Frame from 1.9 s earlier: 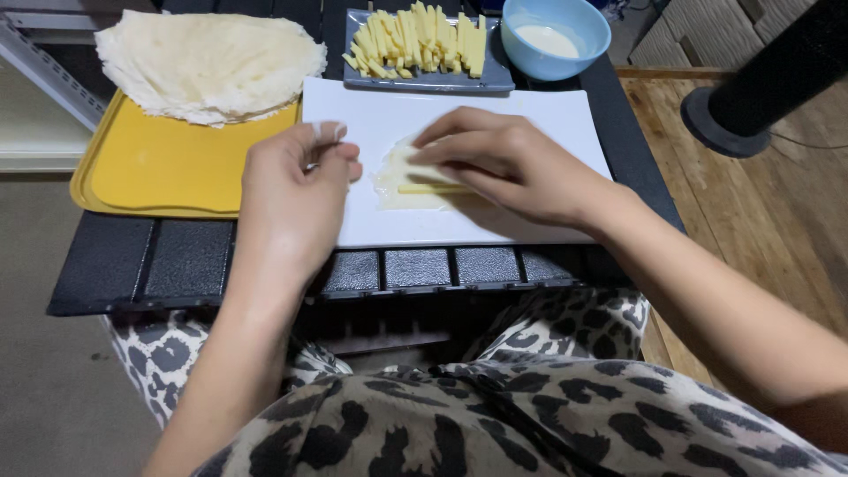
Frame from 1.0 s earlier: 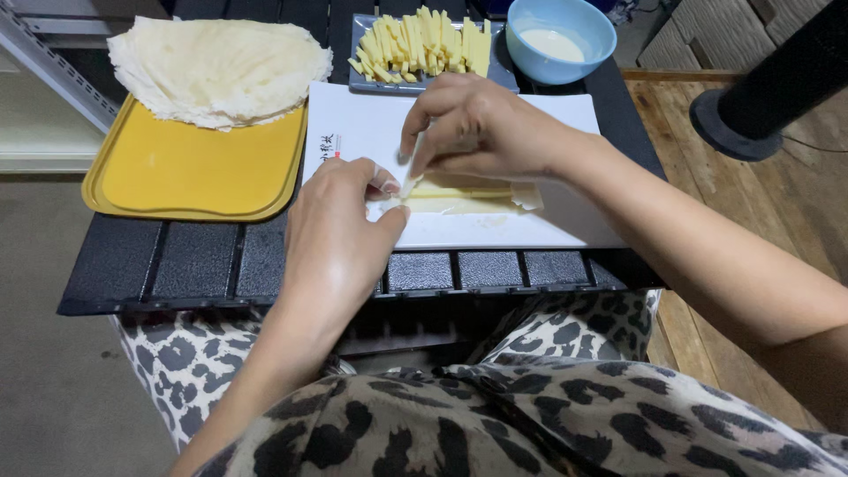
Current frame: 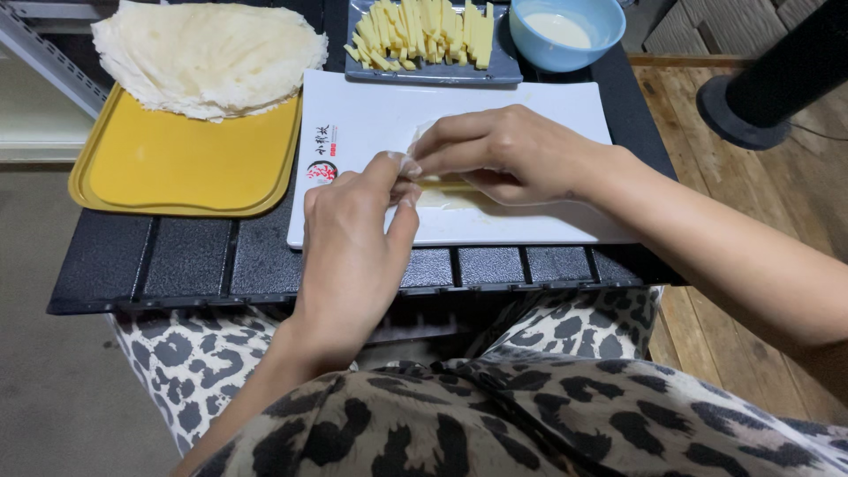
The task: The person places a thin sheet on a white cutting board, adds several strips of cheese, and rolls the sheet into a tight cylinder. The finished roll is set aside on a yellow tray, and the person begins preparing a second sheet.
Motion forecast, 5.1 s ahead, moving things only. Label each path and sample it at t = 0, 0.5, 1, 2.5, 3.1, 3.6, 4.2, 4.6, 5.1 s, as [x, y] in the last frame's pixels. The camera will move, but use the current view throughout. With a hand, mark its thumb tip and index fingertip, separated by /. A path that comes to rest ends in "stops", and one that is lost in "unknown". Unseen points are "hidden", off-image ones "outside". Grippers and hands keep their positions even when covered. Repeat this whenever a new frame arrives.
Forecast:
thin pale spring roll wrapper: [448, 183] [445, 184] [437, 184] [453, 159] [440, 160] stops
yellow cheese strip: [450, 187] [450, 187] [450, 187] [450, 187] [434, 208] [459, 184] [447, 191] [449, 188] [452, 186]
left hand: [410, 196]/[407, 170] [399, 191]/[392, 134] [428, 250]/[408, 161] [355, 155]/[348, 91] [375, 166]/[368, 101] [372, 166]/[365, 102] [375, 185]/[365, 120] [382, 190]/[371, 117] [387, 187]/[383, 116]
right hand: [463, 176]/[414, 176] [467, 177]/[416, 179] [451, 206]/[412, 172] [450, 189]/[425, 146] [443, 224]/[463, 204] [457, 196]/[464, 177] [453, 196]/[457, 181] [457, 200]/[466, 185] [456, 200]/[463, 179]

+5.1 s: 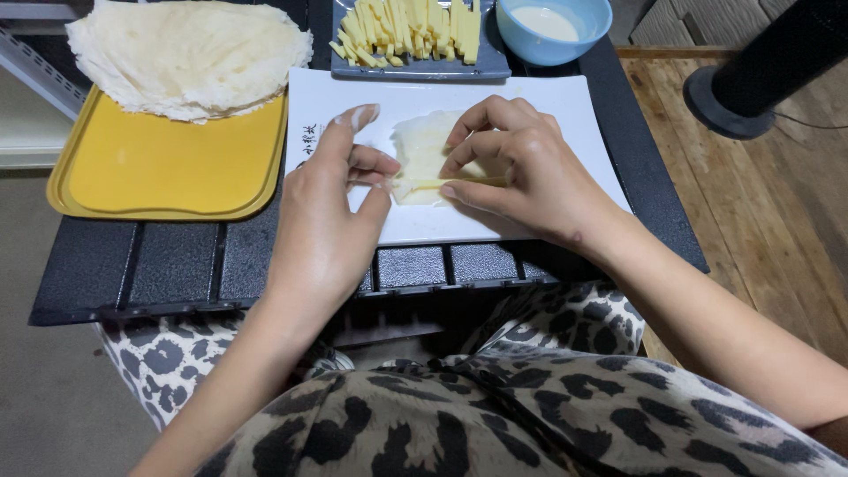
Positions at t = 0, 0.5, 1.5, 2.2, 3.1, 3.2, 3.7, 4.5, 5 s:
thin pale spring roll wrapper: [432, 156] [433, 170] [434, 178] [439, 163] [454, 138] [455, 135] [480, 166] [480, 166] [498, 173]
yellow cheese strip: [444, 183] [522, 174] stops
left hand: [377, 184]/[372, 111] [391, 199]/[398, 120] [426, 256]/[411, 158] [340, 167]/[318, 78] [319, 125]/[320, 31] [321, 107]/[323, 20] [481, 69]/[549, 29] [489, 2]/outside [492, 157]/[525, 157]
right hand: [447, 196]/[454, 175] [429, 225]/[412, 159] [437, 228]/[401, 143] [443, 221]/[412, 154] [434, 262]/[418, 179] [434, 261]/[420, 182] [516, 205]/[528, 158] [527, 217]/[534, 172] [539, 211]/[547, 180]

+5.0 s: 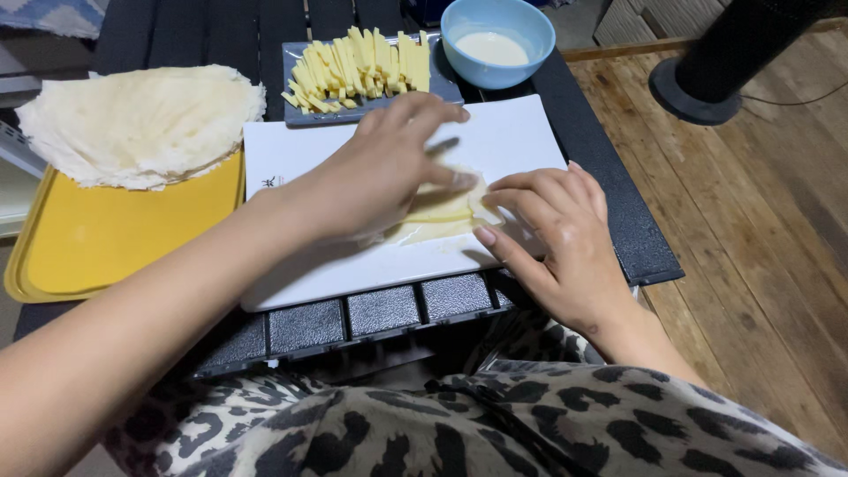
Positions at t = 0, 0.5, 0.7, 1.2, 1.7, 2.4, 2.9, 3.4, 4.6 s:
thin pale spring roll wrapper: [440, 204] [445, 207] [443, 204] [445, 206] [442, 210] [442, 205] [411, 197] [411, 197] [408, 188]
left hand: [436, 187]/[469, 183] [439, 195]/[482, 184] [411, 190]/[474, 173] [428, 198]/[483, 187] [440, 212]/[471, 199] [422, 186]/[477, 175] [426, 102]/[451, 76] [534, 105]/[486, 72] [354, 159]/[399, 162]
right hand: [484, 234]/[490, 203] [484, 235]/[493, 207] [486, 236]/[492, 208] [490, 235]/[493, 207] [490, 231]/[493, 206] [489, 227]/[494, 206] [468, 216]/[472, 177] [461, 221]/[468, 179] [339, 305]/[349, 221]

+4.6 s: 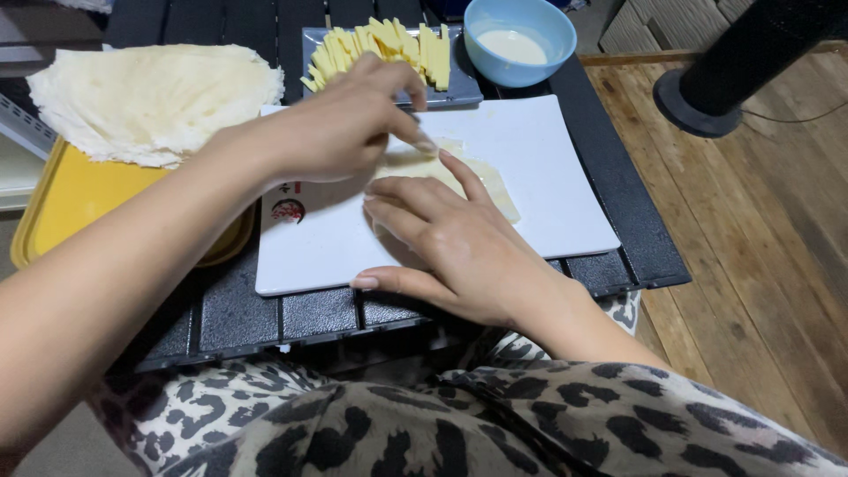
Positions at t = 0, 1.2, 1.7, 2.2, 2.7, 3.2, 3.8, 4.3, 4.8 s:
left hand: [377, 144]/[421, 149] [305, 194]/[401, 174] [326, 180]/[398, 173] [335, 160]/[411, 152] [373, 147]/[434, 144] [414, 171]/[465, 155] [415, 159]/[464, 147] [432, 79]/[497, 51] [473, 83]/[509, 71]
right hand: [361, 287]/[372, 204] [391, 280]/[400, 208] [390, 275]/[399, 210] [392, 265]/[399, 208] [437, 224]/[444, 185] [475, 208]/[479, 175] [476, 208]/[479, 176] [449, 184]/[456, 145] [474, 182]/[483, 156]

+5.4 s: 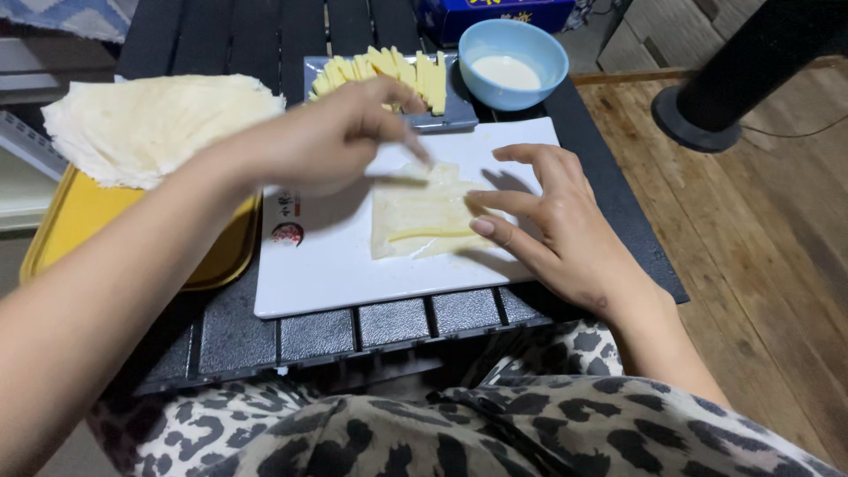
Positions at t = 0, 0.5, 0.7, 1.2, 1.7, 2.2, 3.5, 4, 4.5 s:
thin pale spring roll wrapper: [427, 209] [433, 205] [423, 209] [414, 206] [410, 202] [416, 211] [410, 210] [430, 207] [430, 207]
left hand: [362, 150]/[422, 160] [385, 215]/[446, 205] [355, 197]/[405, 183] [336, 209]/[403, 208] [324, 229]/[383, 216] [339, 211]/[402, 205] [363, 171]/[399, 167] [407, 171]/[434, 158] [341, 175]/[392, 139]
right hand: [479, 228]/[477, 205] [471, 235]/[469, 211] [468, 236]/[466, 204] [423, 262]/[420, 208] [401, 267]/[404, 223] [439, 240]/[436, 190] [429, 208]/[431, 165] [501, 225]/[494, 183] [519, 237]/[503, 212]

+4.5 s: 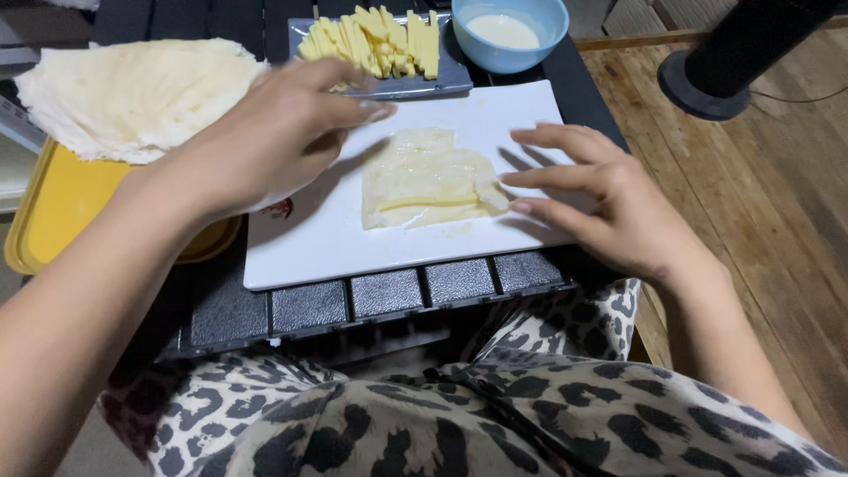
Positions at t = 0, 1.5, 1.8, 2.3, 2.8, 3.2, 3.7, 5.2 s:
left hand: [334, 145]/[388, 107] [363, 206]/[387, 97] [380, 220]/[412, 131] [383, 217]/[412, 122] [374, 191]/[383, 99] [369, 190]/[381, 109] [382, 206]/[393, 159] [410, 207]/[406, 191]
right hand: [521, 210]/[505, 185] [490, 191]/[492, 175] [499, 218]/[488, 202] [480, 196]/[484, 185] [478, 181]/[487, 175] [472, 210]/[458, 193] [456, 201]/[457, 191] [457, 215]/[447, 193]

